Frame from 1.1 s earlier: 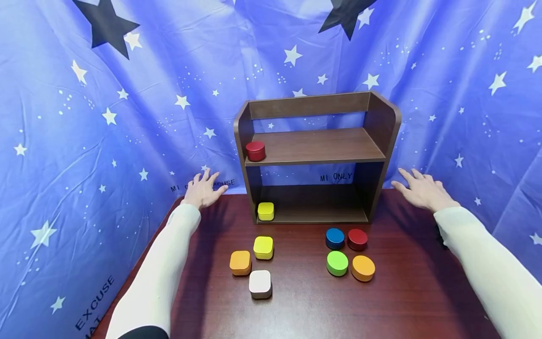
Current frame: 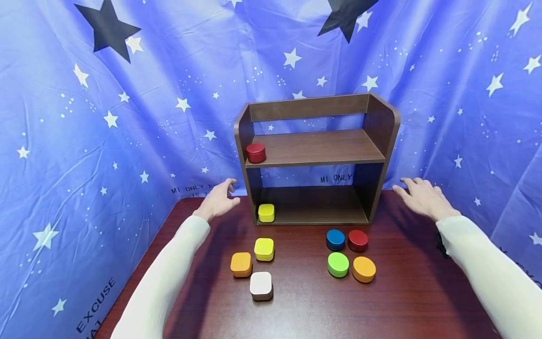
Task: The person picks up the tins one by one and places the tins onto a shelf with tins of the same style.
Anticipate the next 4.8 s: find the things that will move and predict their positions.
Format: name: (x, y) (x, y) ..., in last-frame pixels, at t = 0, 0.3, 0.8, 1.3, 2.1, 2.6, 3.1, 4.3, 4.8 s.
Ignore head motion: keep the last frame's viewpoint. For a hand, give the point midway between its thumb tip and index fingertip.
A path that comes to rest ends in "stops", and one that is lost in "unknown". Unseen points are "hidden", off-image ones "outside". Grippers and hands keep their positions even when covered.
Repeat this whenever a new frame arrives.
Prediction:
left hand: (241, 191) (247, 188) (251, 183) (255, 183) (254, 180) (253, 179) (253, 182) stops
right hand: (405, 182) (405, 184) (404, 186) (403, 191) (400, 199) (390, 209) (383, 216) (367, 234) (363, 240)

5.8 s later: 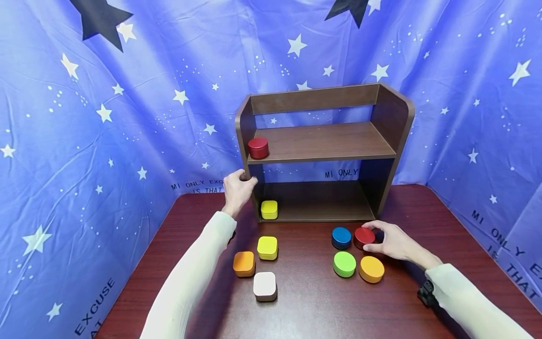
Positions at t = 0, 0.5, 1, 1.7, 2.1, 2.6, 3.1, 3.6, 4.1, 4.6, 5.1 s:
red round tin: (364, 237) (365, 237) (364, 234) (356, 228) (351, 224) (341, 219) (333, 211) (324, 204) (312, 191) (304, 173) (297, 155)
right hand: (368, 239) (368, 239) (366, 236) (359, 228) (354, 225) (344, 220) (335, 213) (326, 204) (314, 190) (307, 172) (300, 154)

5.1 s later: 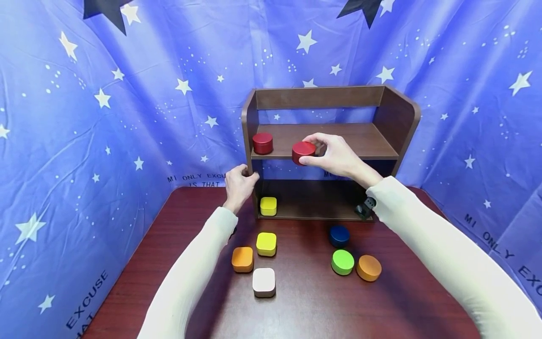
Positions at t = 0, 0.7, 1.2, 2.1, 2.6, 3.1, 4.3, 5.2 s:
red round tin: (303, 153) (293, 145) (289, 145) stops
right hand: (306, 151) (296, 143) (291, 143) (290, 143) (291, 143) (303, 140) (347, 172) (364, 206)

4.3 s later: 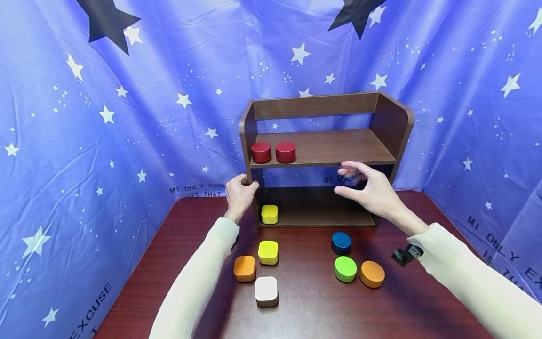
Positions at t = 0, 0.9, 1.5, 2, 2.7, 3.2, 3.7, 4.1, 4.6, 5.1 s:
right hand: (343, 176) (362, 210) (369, 233) (372, 248) (372, 261) (372, 268) (369, 272) stops

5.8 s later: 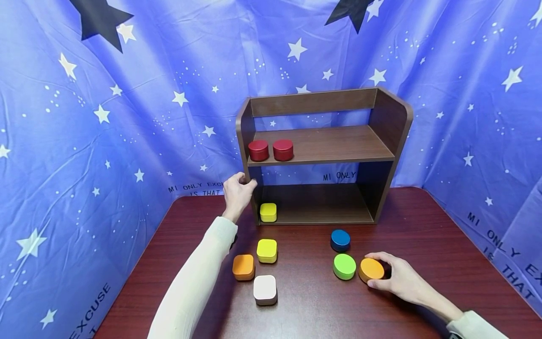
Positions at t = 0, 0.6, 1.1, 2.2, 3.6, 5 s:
orange round tin: (372, 270) (370, 268) (368, 264) (361, 250) (337, 214) (325, 165)
right hand: (371, 272) (369, 268) (367, 265) (360, 250) (336, 213) (324, 164)

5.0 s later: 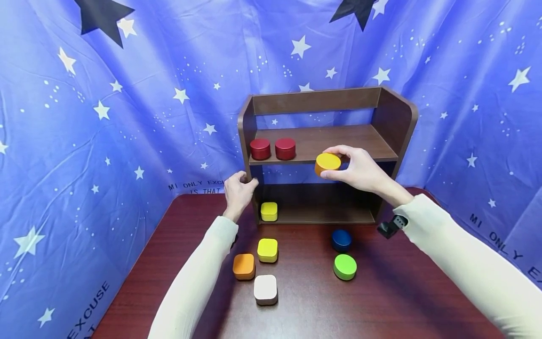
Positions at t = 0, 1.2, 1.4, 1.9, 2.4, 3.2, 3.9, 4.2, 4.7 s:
orange round tin: (328, 165) (317, 148) (315, 148) stops
right hand: (327, 164) (317, 146) (314, 147) (311, 147) (310, 147) (311, 145) (322, 146) (329, 147) (340, 153)

